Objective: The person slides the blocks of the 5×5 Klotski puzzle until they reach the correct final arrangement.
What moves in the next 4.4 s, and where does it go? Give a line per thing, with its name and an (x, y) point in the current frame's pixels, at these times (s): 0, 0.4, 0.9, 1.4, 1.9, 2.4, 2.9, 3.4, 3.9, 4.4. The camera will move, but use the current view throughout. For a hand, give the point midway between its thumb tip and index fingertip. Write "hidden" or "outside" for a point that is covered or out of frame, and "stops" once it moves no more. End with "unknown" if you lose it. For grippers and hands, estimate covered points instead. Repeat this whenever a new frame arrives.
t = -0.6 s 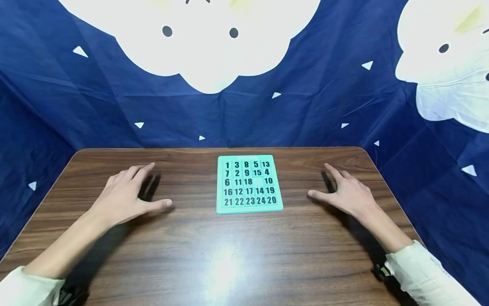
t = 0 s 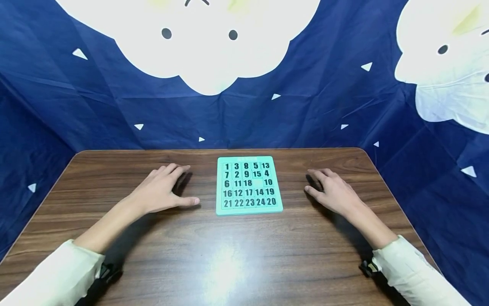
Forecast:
left hand: (187, 184) (205, 183) (215, 185) stops
right hand: (301, 178) (282, 178) (262, 179) (251, 182) (252, 191) (251, 177) (250, 179) (246, 172) (232, 171) (233, 179)

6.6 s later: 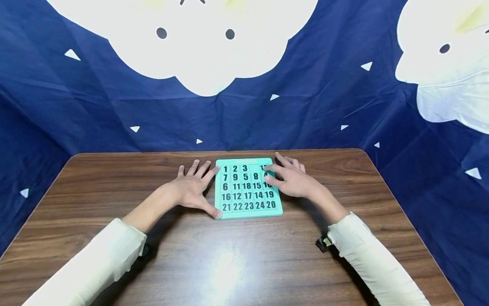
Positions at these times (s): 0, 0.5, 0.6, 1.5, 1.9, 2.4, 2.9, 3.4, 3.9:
number 4 tile: hidden (266, 176) (266, 172) (264, 167) (264, 167) (256, 167) stops
number 8 tile: (256, 176) (256, 176) (256, 176) (256, 176) (256, 176) (256, 176) (267, 174) (264, 166) (264, 166)
number 13 tile: (263, 167) (255, 168) (255, 168) (255, 168) (256, 177) (256, 177) (256, 177) (256, 176) hidden
right hand: (256, 175) (259, 181) (260, 179) (254, 176) (252, 182) (251, 175) (259, 180) (252, 180) (248, 180)

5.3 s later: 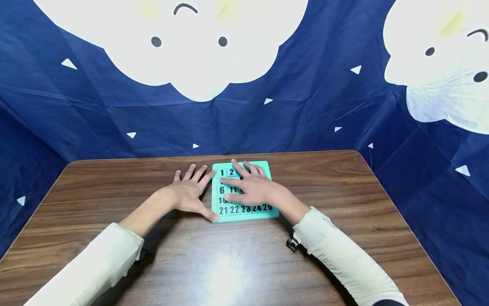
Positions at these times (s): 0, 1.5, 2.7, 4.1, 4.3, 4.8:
right hand: (217, 188) (218, 190) (223, 178) (254, 185) (251, 188) (255, 179)

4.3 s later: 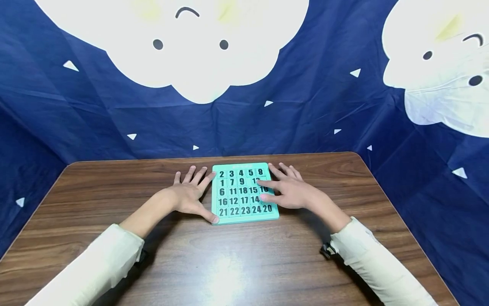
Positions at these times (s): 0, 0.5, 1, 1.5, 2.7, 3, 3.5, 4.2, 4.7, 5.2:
number 2 tile: (222, 174) (222, 174) (222, 174) (222, 174) (222, 174) (228, 173) stops
number 3 tile: (231, 173) (231, 173) (231, 173) (231, 173) (241, 173) hidden hidden hidden hidden (242, 173)
right hand: (252, 190) (255, 181) (244, 178) (242, 178) (229, 178) (219, 180) (214, 185) (215, 184) (215, 193) (226, 203)

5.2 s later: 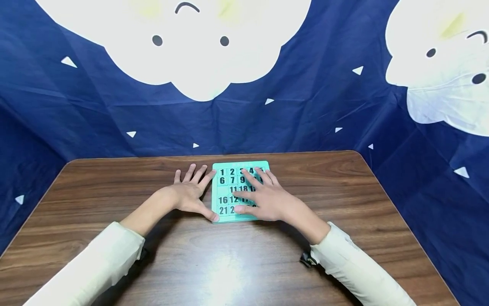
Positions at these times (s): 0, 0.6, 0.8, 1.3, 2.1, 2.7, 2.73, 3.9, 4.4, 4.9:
number 8 tile: (263, 180) (263, 180) (263, 180) (263, 180) (263, 180) (263, 180) (263, 180) (263, 180) (263, 180) (265, 191)
number 10 tile: hidden hidden hidden hidden (263, 188) (253, 188) (254, 189) (254, 189) (254, 180) (260, 181)
number 11 tile: (233, 190) (232, 190) (227, 190) (223, 191) stops
number 13 tile: (252, 179) (252, 179) (252, 179) (252, 179) (252, 179) (252, 179) (252, 179) (262, 180) stops
number 15 tile: hidden hidden hidden (253, 188) (254, 188) (244, 190) stops
number 18 tile: (243, 189) (243, 189) (243, 189) (243, 189) (243, 189) (233, 191) stops
right hand: (226, 201) (227, 199) (222, 200) (242, 195) (251, 194) (252, 194) (252, 193) (256, 187) (248, 189) (256, 197)

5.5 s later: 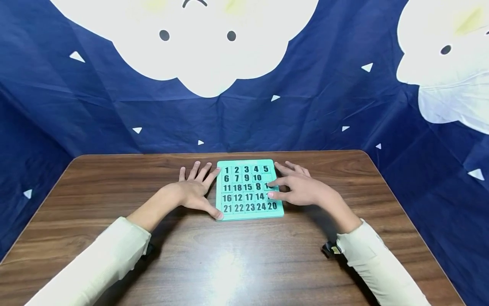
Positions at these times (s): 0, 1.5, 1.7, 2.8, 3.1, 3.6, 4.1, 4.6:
number 8 tile: (258, 186) (258, 186) (258, 186) (258, 186) (258, 186) (258, 186) (248, 177) (247, 178)
number 9 tile: (247, 178) (247, 178) (247, 178) (259, 183) stops
number 15 tile: (248, 187) (248, 187) (248, 188) (247, 178) (247, 178) (257, 178) hidden hidden
number 18 tile: (238, 188) (238, 188) (238, 188) (238, 188) (238, 188) (238, 188) (238, 188) (248, 187)
right hand: (261, 192) (251, 189) (245, 193) (251, 189) (246, 187) (249, 187) (240, 187) (239, 194)

